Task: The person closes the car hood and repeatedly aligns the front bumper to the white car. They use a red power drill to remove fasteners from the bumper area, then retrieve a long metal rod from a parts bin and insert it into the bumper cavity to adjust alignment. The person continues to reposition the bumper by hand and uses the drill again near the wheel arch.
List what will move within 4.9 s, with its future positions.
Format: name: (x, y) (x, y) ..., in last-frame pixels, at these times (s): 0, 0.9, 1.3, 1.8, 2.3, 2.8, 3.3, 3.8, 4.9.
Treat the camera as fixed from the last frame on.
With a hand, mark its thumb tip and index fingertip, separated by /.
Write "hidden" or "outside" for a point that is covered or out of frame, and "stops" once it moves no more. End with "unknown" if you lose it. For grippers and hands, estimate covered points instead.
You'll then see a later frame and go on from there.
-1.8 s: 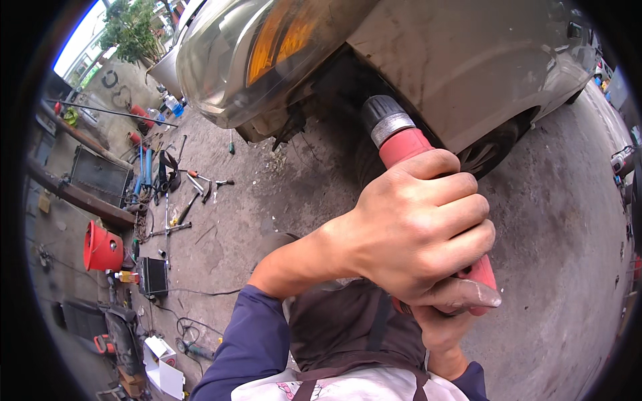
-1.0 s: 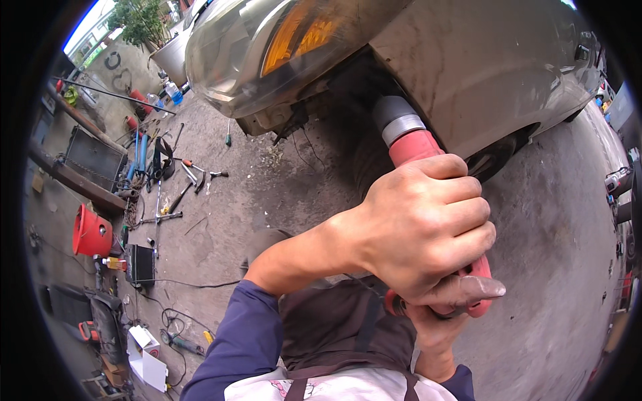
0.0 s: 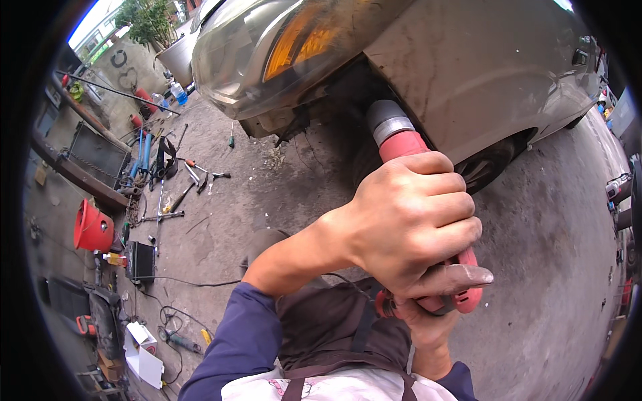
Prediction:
red power drill: (423, 188) (413, 198) (441, 269) (436, 306) (383, 283) (306, 242) (298, 222) (299, 234) (289, 224)
left hand: (470, 275)/(464, 228) (468, 290)/(463, 242) (451, 311)/(444, 256) (357, 98)/(355, 92) (312, 224)/(308, 218) (214, 360)/(198, 350) (202, 381)/(204, 376) (191, 381)/(197, 379) (199, 344)/(204, 345)
right hand: (394, 301)/(429, 245) (392, 302)/(427, 242) (392, 332)/(407, 299) (391, 358)/(395, 323) (362, 338)/(362, 310) (319, 252)/(303, 242) (315, 224)/(306, 221) (317, 246)/(324, 257) (177, 236)/(183, 234)

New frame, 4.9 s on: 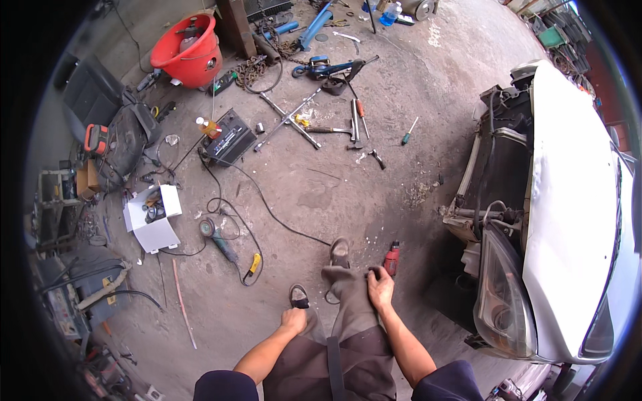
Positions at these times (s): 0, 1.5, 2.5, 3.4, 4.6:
long metal T-handle wrench: hidden (348, 99) (287, 129) outside hidden
left hand: (303, 318)/(301, 314) (396, 149)/(385, 147) (385, 218)/(371, 213) outside unknown
right hand: (372, 271)/(373, 268) (350, 110)/(356, 110) (319, 163)/(314, 163) outside unknown

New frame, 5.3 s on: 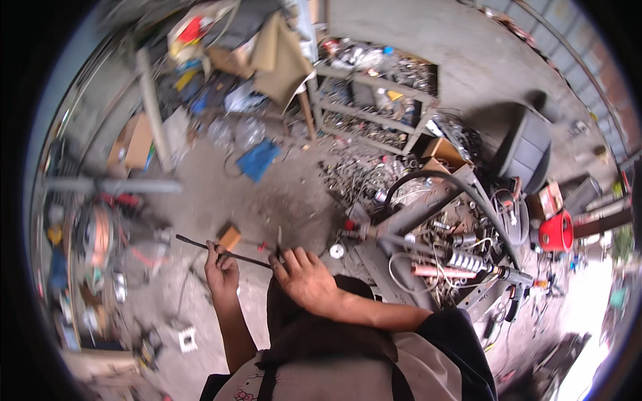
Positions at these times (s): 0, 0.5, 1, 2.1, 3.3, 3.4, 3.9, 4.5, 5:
long metal T-handle wrench: (227, 253) (291, 84) (305, 69) (358, 52) (300, 132) (304, 154) (312, 370) outside outside
left hand: (207, 242)/(214, 242) (294, 77)/(298, 85) (309, 64)/(310, 69) (360, 51)/(359, 55) (314, 151)/(313, 162) (314, 179)/(311, 191) (310, 384)/(295, 381) outside outside
right hand: (289, 275)/(279, 255) (288, 142)/(297, 131) (399, 97)/(400, 102) (431, 82)/(430, 84) (287, 147)/(297, 141) (283, 175)/(294, 171) (269, 370)/(280, 377) outside outside

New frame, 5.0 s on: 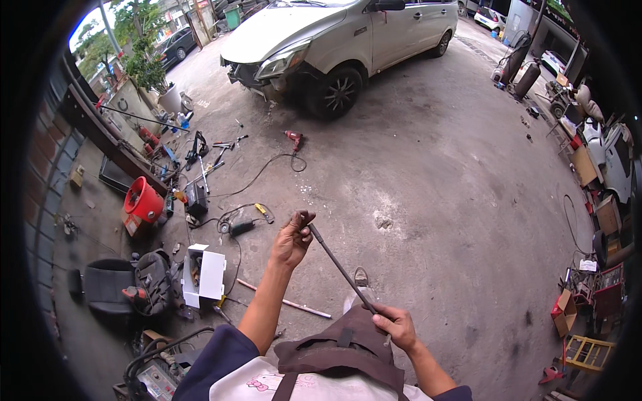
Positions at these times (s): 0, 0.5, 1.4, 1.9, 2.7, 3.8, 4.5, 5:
long metal T-handle wrench: (338, 266) (344, 112) (322, 77) stops
left hand: (294, 216)/(303, 216) (312, 93)/(318, 93) (307, 68)/(309, 69) (305, 68)/(306, 69) (308, 67)/(309, 69) stops
right hand: (374, 319)/(367, 308) (379, 131)/(372, 134) (335, 82)/(334, 82) (328, 83)/(328, 83) (327, 80)/(324, 82) (334, 87)/(331, 90) (333, 86)/(331, 89) (336, 85)/(330, 83)

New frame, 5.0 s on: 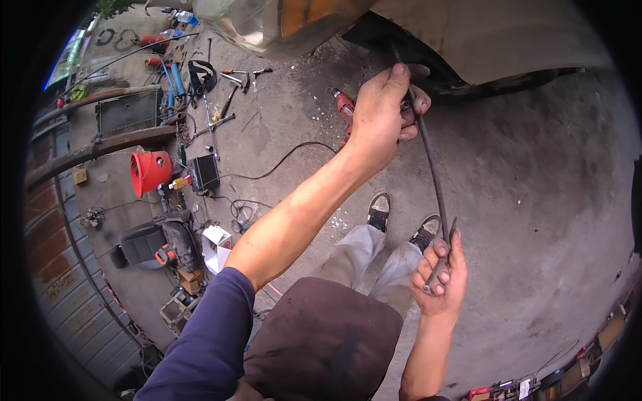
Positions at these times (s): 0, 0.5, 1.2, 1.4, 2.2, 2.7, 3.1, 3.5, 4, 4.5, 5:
left hand: (396, 58)/(416, 71) (403, 55)/(420, 74) (394, 50)/(416, 73) (394, 49)/(416, 73) (392, 46)/(412, 63) (393, 48)/(411, 63) (390, 42)/(402, 61) (393, 46)/(413, 61) (420, 112)/(440, 137) (426, 117)/(441, 146) (424, 109)/(439, 139)
right hand: (461, 237)/(436, 250) (456, 240)/(429, 249) (459, 245)/(446, 241) (442, 246)/(445, 234) (459, 241)/(442, 239) (453, 246)/(433, 243) (455, 242)/(430, 240) (456, 234)/(435, 253) (463, 231)/(434, 247) (468, 231)/(435, 240) (464, 234)/(438, 243)

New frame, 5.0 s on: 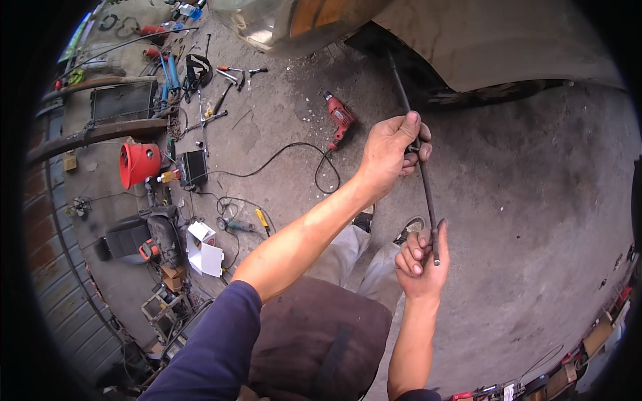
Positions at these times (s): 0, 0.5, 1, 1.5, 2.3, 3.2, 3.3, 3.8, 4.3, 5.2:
left hand: (414, 109)/(426, 138) (408, 103)/(422, 131) (411, 100)/(423, 127) (410, 97)/(423, 126) (408, 95)/(423, 124) (361, 35)/(353, 54) (363, 36)/(354, 54) (368, 36)/(361, 50) (365, 37)/(358, 52) (363, 36)/(353, 58)
right hand: (446, 228)/(422, 235) (446, 228)/(419, 232) (449, 227)/(434, 230) (437, 229)/(433, 223) (426, 212)/(427, 202) (430, 212)/(422, 207) (433, 212)/(420, 208) (448, 217)/(426, 219) (438, 213)/(426, 208) (449, 214)/(427, 217)

